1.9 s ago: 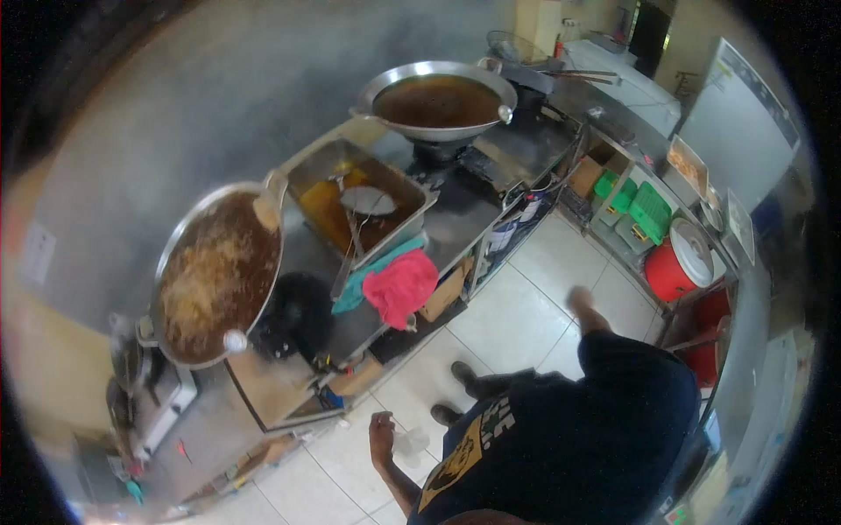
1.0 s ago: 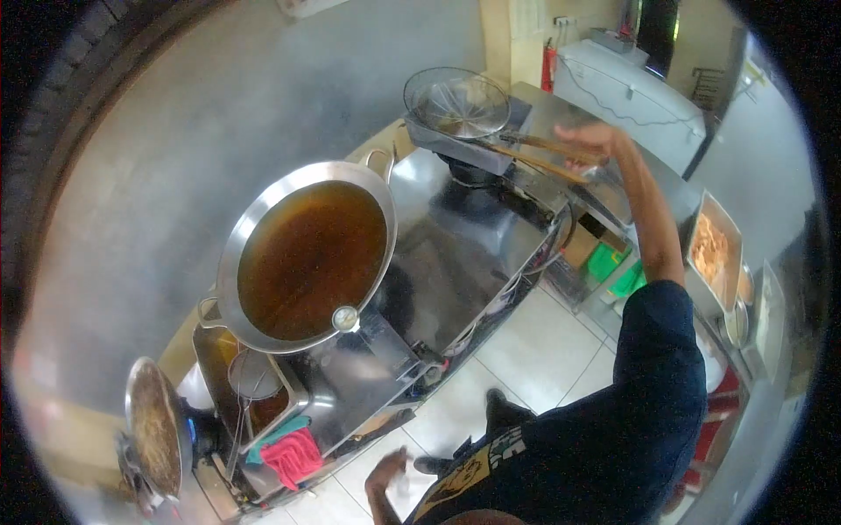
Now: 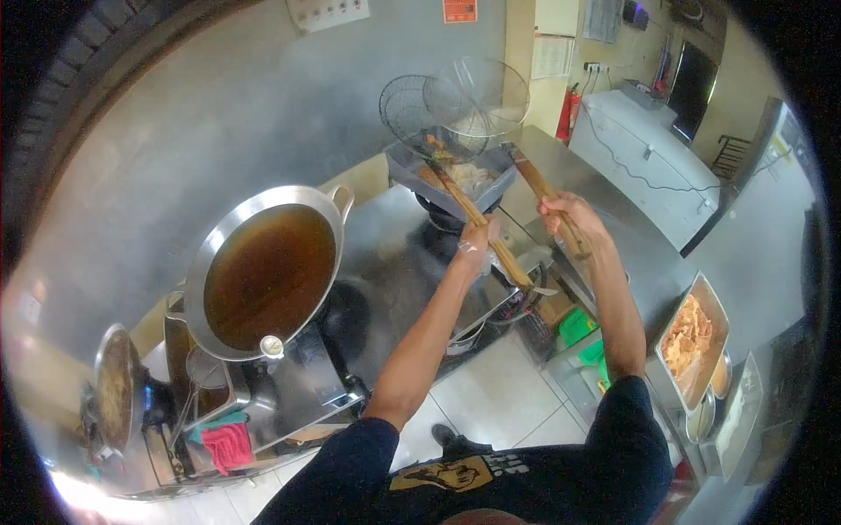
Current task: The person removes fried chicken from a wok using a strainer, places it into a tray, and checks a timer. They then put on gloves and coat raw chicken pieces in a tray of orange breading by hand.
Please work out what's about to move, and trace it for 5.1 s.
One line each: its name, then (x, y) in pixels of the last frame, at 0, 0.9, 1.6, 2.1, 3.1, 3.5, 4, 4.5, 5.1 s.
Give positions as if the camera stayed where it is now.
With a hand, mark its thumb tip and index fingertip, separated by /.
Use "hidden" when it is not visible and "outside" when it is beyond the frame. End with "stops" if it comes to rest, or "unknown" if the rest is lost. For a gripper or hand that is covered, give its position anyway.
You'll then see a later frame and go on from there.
wire spider strainer with long wooden handle: (444, 173) (450, 175) (356, 151) (132, 327) (152, 374) (165, 403) stops
mesh strainer with wooden handle: (510, 147) (479, 185) (466, 192) hidden hidden hidden hidden hidden hidden
metal skimmer with wire handle: (205, 374) (205, 374) (205, 374) (205, 374) (205, 374) (205, 374) (202, 381) (194, 371) (120, 350)
clear plastic glove: (478, 257) (472, 282) (425, 300) (193, 441) (192, 495) (194, 486) hidden hidden hidden
left hand: (497, 213)/(496, 220) (465, 241)/(449, 236) (387, 219)/(398, 213) (157, 410)/(162, 392) (174, 486)/(182, 482) (183, 481)/(183, 477) (179, 485)/(176, 483) (201, 521)/(202, 519) (133, 499)/(127, 492)
right hand: (544, 197)/(544, 201) (521, 199)/(523, 205) (525, 197)/(494, 211) (188, 395)/(182, 409) (147, 390)/(151, 392) (167, 435)/(172, 435) (166, 426)/(164, 428) (184, 486)/(188, 483) (112, 412)/(115, 410)

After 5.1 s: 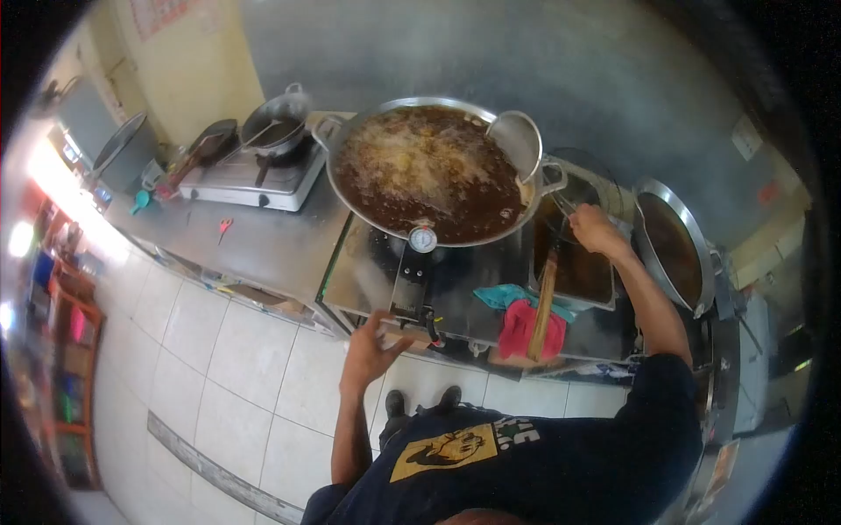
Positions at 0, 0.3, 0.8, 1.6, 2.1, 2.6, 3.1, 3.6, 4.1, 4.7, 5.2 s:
metal skimmer with wire handle: (518, 147) (510, 160) (488, 193) (448, 189) (470, 177) (480, 197) (463, 203) (469, 181) (485, 173) (489, 163) (491, 160)
scoop of fried chicken pieces: hidden hidden hidden hidden (452, 166) (445, 184) (426, 182) (455, 168) (473, 158) (478, 148) (480, 145)
left hand: (412, 337)/(393, 314) (445, 285)/(409, 240) (448, 278)/(408, 239) (444, 282)/(406, 240) (436, 309)/(397, 272) (343, 402)/(315, 392) (453, 297)/(422, 249) (459, 283)/(422, 243) (461, 277)/(424, 241) (452, 273)/(414, 240) (400, 372)/(383, 368)
right hand: (573, 216)/(580, 220) (550, 211)/(556, 221) (527, 202)/(532, 212) (502, 200)/(503, 209) (545, 211)/(547, 224) (547, 229)/(553, 240) (554, 218)/(556, 232) (565, 230)/(567, 243) (575, 239)/(575, 253) stops

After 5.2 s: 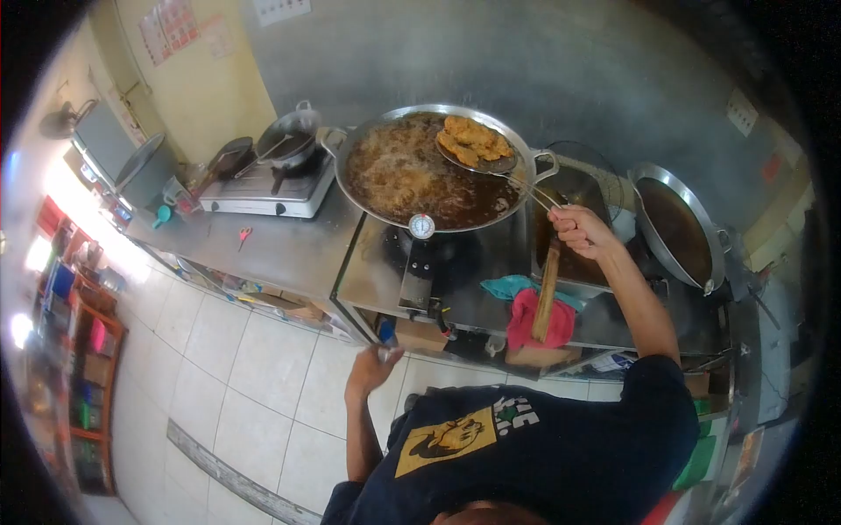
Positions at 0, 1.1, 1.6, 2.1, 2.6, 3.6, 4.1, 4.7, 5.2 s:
metal skimmer with wire handle: (482, 154) (596, 189) (598, 197) (610, 239) (554, 129) (434, 165) (414, 171) (409, 176) (421, 152)
scoop of fried chicken pieces: (473, 142) (589, 170) (591, 192) (567, 185) stops
scoop of fried chicken pieces: hidden hidden hidden hidden hidden hidden hidden (405, 168) (418, 147)
left hand: (402, 348)/(388, 347) (372, 447)/(364, 442) (373, 368)/(372, 381) (361, 356)/(355, 378) (424, 250)/(421, 232) (431, 239)/(413, 223) (425, 245)/(411, 230) (401, 280)/(392, 264) (333, 445)/(337, 450)
right hand: (556, 206)/(557, 216) (661, 300)/(657, 309) (630, 244)/(628, 252) (617, 337)/(620, 338) (610, 243)/(608, 242) (477, 167)/(481, 176) (475, 172)/(481, 181) (479, 178)/(481, 188) (493, 177)/(496, 189)

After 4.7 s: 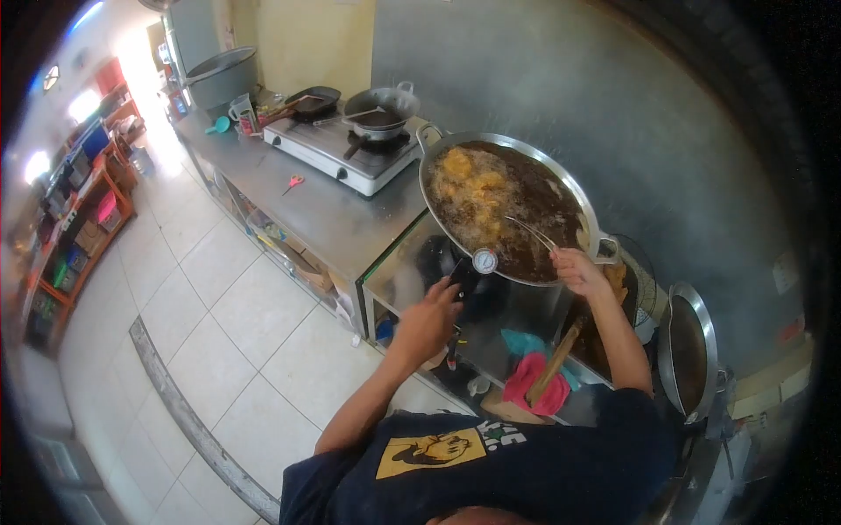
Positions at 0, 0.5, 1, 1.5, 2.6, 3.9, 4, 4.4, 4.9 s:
metal skimmer with wire handle: (497, 210) (520, 195) (538, 201) (542, 199) (627, 284) (648, 336) (664, 310) (588, 230) (554, 190)
scoop of fried chicken pieces: (484, 194) (505, 181) (522, 182) (528, 180) (607, 266) (618, 281) stops
left hand: (455, 308)/(452, 289) (297, 421)/(298, 426) (308, 458)/(315, 457) (305, 451)/(307, 448) (325, 422)/(326, 421) (329, 381)/(341, 383) (340, 362)/(334, 370) (490, 291)/(492, 271) (492, 285)/(485, 264)
right hand: (558, 243)/(556, 253) (572, 250)/(570, 261) (586, 258)/(582, 268) (590, 258)/(585, 268) (650, 393)/(642, 404) (609, 439)/(613, 436) (626, 425)/(628, 423) (622, 314)/(619, 324) (587, 269)/(589, 276)

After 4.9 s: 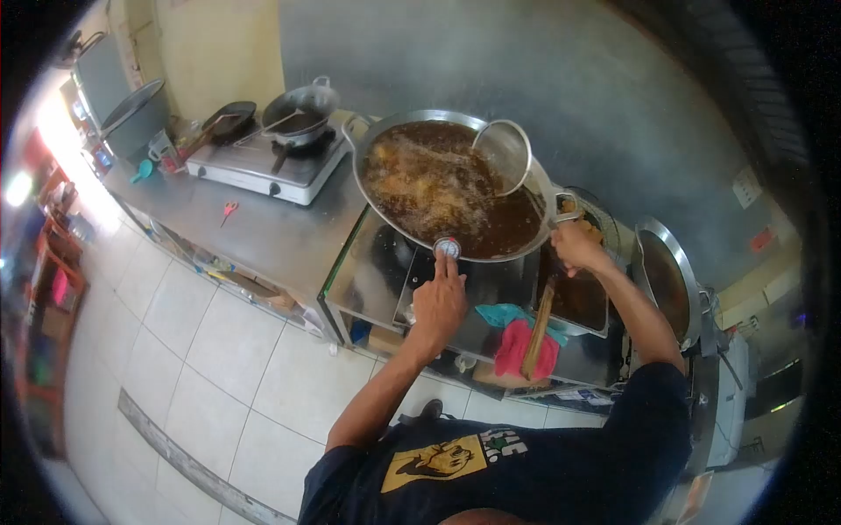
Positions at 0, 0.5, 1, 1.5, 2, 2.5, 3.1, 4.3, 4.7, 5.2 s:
metal skimmer with wire handle: (503, 160) (487, 192) (459, 211) (474, 206) (445, 230) (432, 222) (447, 206) (474, 193) stops
scoop of fried chicken pieces: hidden hidden hidden hidden hidden (424, 193) (442, 187) (472, 173) stops
left hand: (460, 276)/(447, 255) (463, 270)/(446, 252) (461, 272)/(444, 251) (460, 271)/(442, 250) (465, 270)/(446, 251) (444, 298)/(426, 276) (331, 378)/(324, 369) (300, 404)/(295, 396) stops
right hand: (555, 235)/(558, 241) (536, 236)/(541, 247) (519, 234)/(526, 245) (540, 233)/(548, 243) (529, 244)/(534, 256) (519, 250)/(523, 264) (532, 245)/(534, 259) (559, 242)/(558, 258) stops

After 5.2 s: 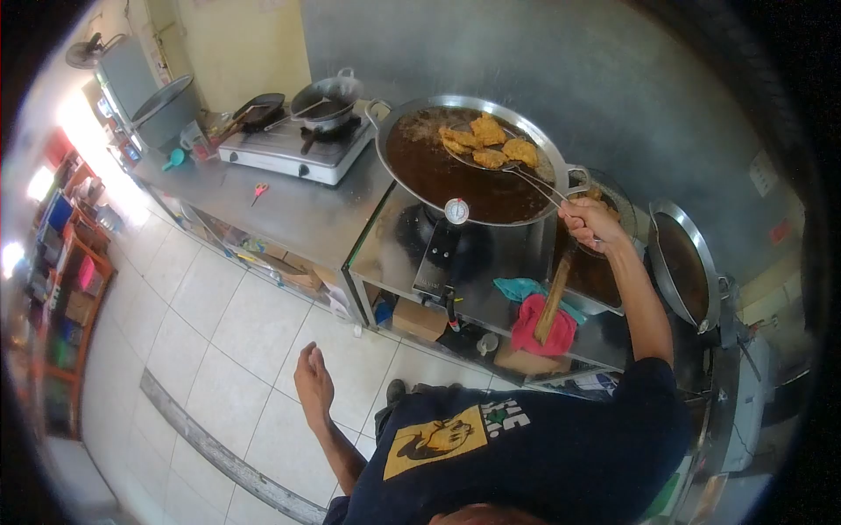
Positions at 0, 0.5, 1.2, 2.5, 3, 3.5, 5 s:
metal skimmer with wire handle: (485, 152) (493, 155) (601, 203) (618, 267) (650, 178) (514, 138) (428, 140)
scoop of fried chicken pieces: (488, 142) (493, 146) (595, 198) (599, 209) stops
scoop of fried chicken pieces: hidden hidden hidden (454, 133) (454, 133) (454, 133) (420, 134)
left hand: (315, 346)/(314, 342) (319, 342)/(318, 339) (358, 408)/(353, 410) (342, 397)/(342, 397) (339, 327)/(337, 332) (467, 219)/(460, 204) (325, 319)/(324, 313)
right hand: (565, 197)/(565, 212) (570, 202)/(569, 216) (669, 309)/(664, 325) (628, 362)/(631, 363) (663, 307)/(663, 307) (543, 185)/(548, 198) (503, 174)/(504, 184)

